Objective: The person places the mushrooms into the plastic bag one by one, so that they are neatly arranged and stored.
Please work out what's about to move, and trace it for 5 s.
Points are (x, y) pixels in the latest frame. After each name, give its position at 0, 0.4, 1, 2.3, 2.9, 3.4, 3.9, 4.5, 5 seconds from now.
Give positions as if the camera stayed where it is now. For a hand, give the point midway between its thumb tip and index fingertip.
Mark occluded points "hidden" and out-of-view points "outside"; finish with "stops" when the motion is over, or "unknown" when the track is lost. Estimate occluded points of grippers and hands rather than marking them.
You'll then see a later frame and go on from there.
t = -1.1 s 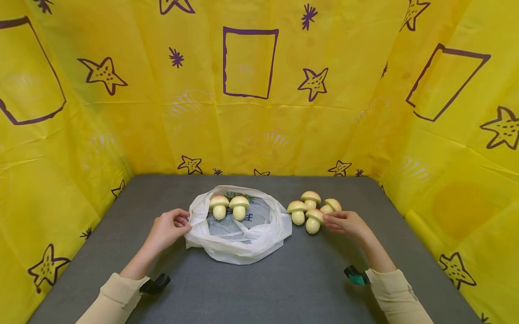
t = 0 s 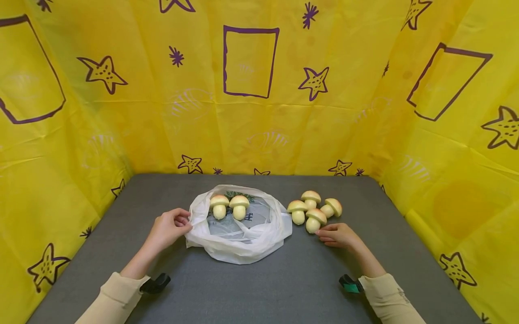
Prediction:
right hand: (316, 234) (314, 232) (314, 229) (315, 231) (315, 230) (316, 231) (318, 230) (315, 226) (308, 220)

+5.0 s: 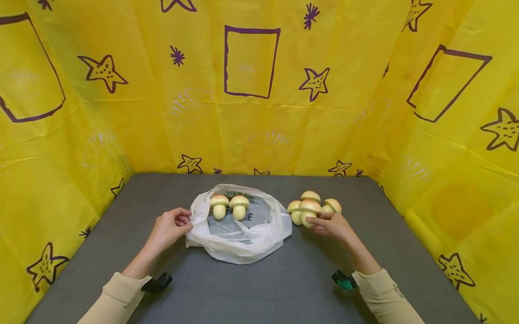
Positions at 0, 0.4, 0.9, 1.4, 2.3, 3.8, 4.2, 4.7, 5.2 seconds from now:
pale yellow toy mushroom: (309, 212) (303, 209) (295, 206) (283, 203) (267, 199) (260, 206) stops
right hand: (308, 221) (302, 218) (294, 215) (283, 212) (267, 204) (258, 214) stops

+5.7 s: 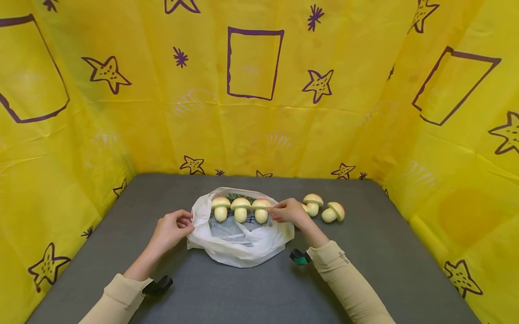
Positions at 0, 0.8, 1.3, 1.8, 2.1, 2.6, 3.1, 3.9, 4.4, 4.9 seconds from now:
right hand: (266, 213) (299, 208) (318, 212) (328, 222) (330, 225) (333, 220) (331, 216) stops

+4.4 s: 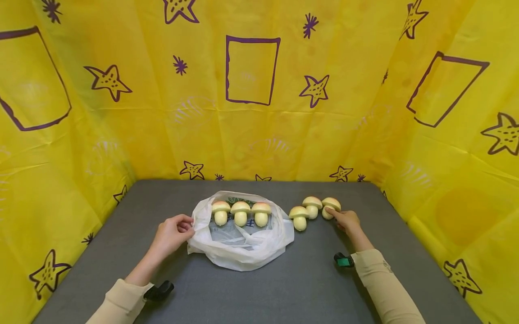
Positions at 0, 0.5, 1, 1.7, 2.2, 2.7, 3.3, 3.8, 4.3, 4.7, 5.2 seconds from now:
pale yellow toy mushroom: (330, 207) (333, 210) (338, 210) (323, 206) (307, 204) (283, 204) (263, 208) (250, 211) (238, 213) (228, 220) (222, 227)
right hand: (330, 216) (331, 216) (336, 216) (323, 211) (307, 209) (283, 210) (264, 213) (249, 217) (235, 221) (226, 229) (220, 236)

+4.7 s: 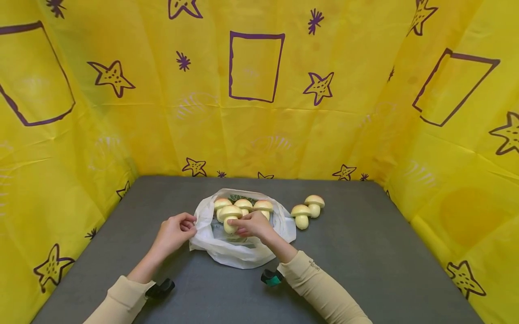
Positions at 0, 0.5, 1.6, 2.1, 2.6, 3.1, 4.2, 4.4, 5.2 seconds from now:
pale yellow toy mushroom: (230, 218) (224, 225) (222, 229) stops
right hand: (228, 227) (222, 234) (221, 241) (220, 243) (220, 241) (229, 232) (276, 210) (286, 209) (308, 215)

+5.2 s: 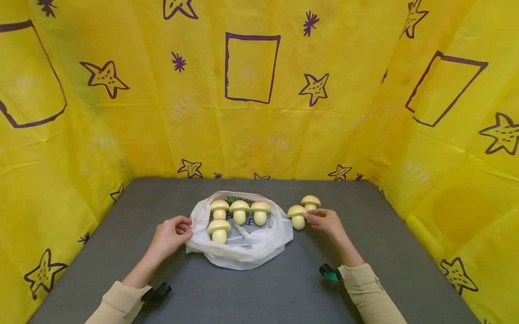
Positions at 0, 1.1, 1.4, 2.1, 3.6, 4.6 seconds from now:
right hand: (304, 216) (297, 224) (298, 223) (296, 223) (298, 223) (293, 222)

